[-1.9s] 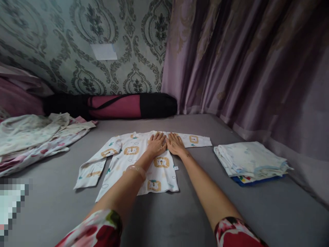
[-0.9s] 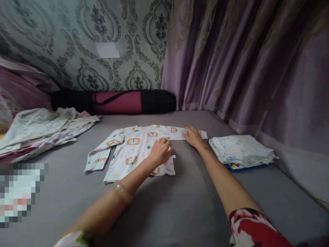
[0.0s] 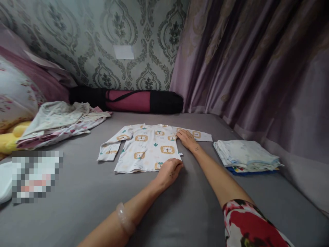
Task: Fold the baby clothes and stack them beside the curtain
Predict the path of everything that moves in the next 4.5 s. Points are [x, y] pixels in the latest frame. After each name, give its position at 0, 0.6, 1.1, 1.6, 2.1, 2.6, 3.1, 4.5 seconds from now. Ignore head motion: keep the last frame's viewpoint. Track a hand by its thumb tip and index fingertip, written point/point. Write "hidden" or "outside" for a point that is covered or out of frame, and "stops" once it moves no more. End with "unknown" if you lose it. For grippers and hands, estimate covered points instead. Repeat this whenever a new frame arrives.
left hand: [182, 165]/[183, 168] [151, 157]/[149, 147] [159, 156]/[148, 147] [159, 166]/[148, 148] [125, 163]/[119, 160] [120, 165]/[117, 168] [103, 148]/[99, 153] [93, 146]/[105, 139]
right hand: [179, 136]/[176, 137] [154, 150]/[154, 141] [162, 141]/[164, 134] [169, 167]/[163, 157] [161, 149]/[159, 146] [153, 160]/[153, 149] [135, 186]/[131, 176] [110, 161]/[108, 166]

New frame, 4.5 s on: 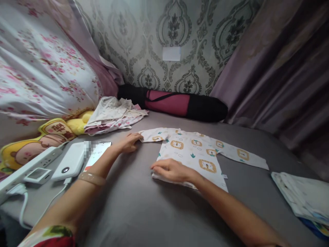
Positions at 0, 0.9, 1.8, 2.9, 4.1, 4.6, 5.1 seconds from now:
right hand: [155, 167]/[150, 170] [168, 132]/[166, 131] [161, 134]/[165, 129] [160, 125]/[159, 126] [139, 128]/[135, 125] [154, 133]/[155, 127] [173, 142]/[174, 135]

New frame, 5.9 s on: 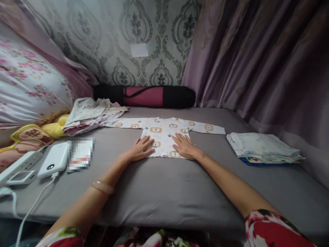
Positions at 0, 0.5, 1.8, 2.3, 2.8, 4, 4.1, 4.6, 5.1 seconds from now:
left hand: [154, 149]/[153, 139] [150, 149]/[151, 146] [174, 148]/[173, 140] [178, 133]/[174, 137] [186, 124]/[187, 124] [192, 130]/[187, 122] [192, 131]/[187, 122] [165, 116]/[166, 119] [165, 119]/[161, 119]
right hand: [174, 146]/[173, 137] [183, 170]/[176, 159] [217, 123]/[217, 120] [215, 128]/[220, 127] [212, 128]/[215, 127] [200, 107]/[201, 107] [199, 107]/[199, 107] [185, 109]/[185, 108] [194, 110]/[187, 111]

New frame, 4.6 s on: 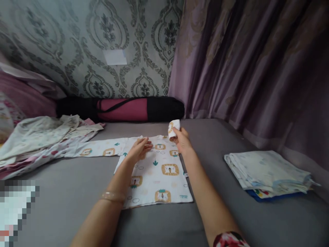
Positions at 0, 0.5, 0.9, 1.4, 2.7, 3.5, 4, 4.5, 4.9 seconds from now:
left hand: [148, 136]/[150, 139] [148, 140]/[144, 140] [143, 140]/[140, 140] [136, 141]/[137, 142] [126, 142]/[130, 138] [148, 145]/[143, 139] [147, 145]/[141, 139] [144, 147]/[141, 140] [144, 153]/[140, 145]
right hand: [171, 127]/[172, 125] [183, 127]/[175, 129] [179, 135]/[175, 133] [166, 144]/[168, 137] [131, 148]/[132, 141] [151, 143]/[157, 135] [163, 142]/[169, 136] [167, 143]/[171, 136] [167, 153]/[169, 144]

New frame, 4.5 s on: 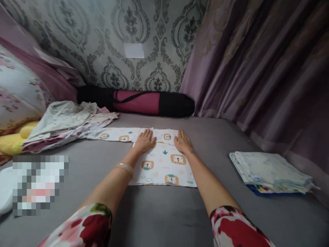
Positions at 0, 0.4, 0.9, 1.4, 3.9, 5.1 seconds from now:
left hand: [156, 138]/[152, 131] [155, 143]/[152, 135] [141, 172]/[141, 159] [93, 143]/[95, 141] [150, 112]/[154, 114] [141, 137]/[144, 129]
right hand: [176, 137]/[180, 131] [176, 146]/[178, 138] [187, 178]/[184, 164] [198, 198]/[189, 191] [173, 127]/[160, 129] [177, 136]/[175, 132]

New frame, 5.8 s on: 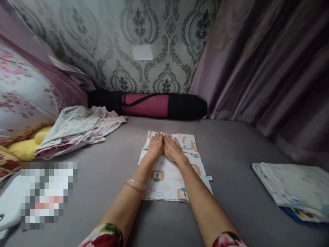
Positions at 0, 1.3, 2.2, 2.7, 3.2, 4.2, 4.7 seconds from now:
left hand: [162, 142]/[163, 135] [157, 140]/[154, 134] [158, 152]/[156, 145] [160, 157]/[157, 150] [157, 157]/[156, 150] [153, 153]/[156, 149] [144, 150]/[147, 144]
right hand: [165, 144]/[163, 137] [183, 141]/[187, 136] [182, 142]/[187, 136] [178, 141]/[182, 134] [172, 140]/[175, 133] [157, 141]/[161, 134] [148, 141]/[153, 134]

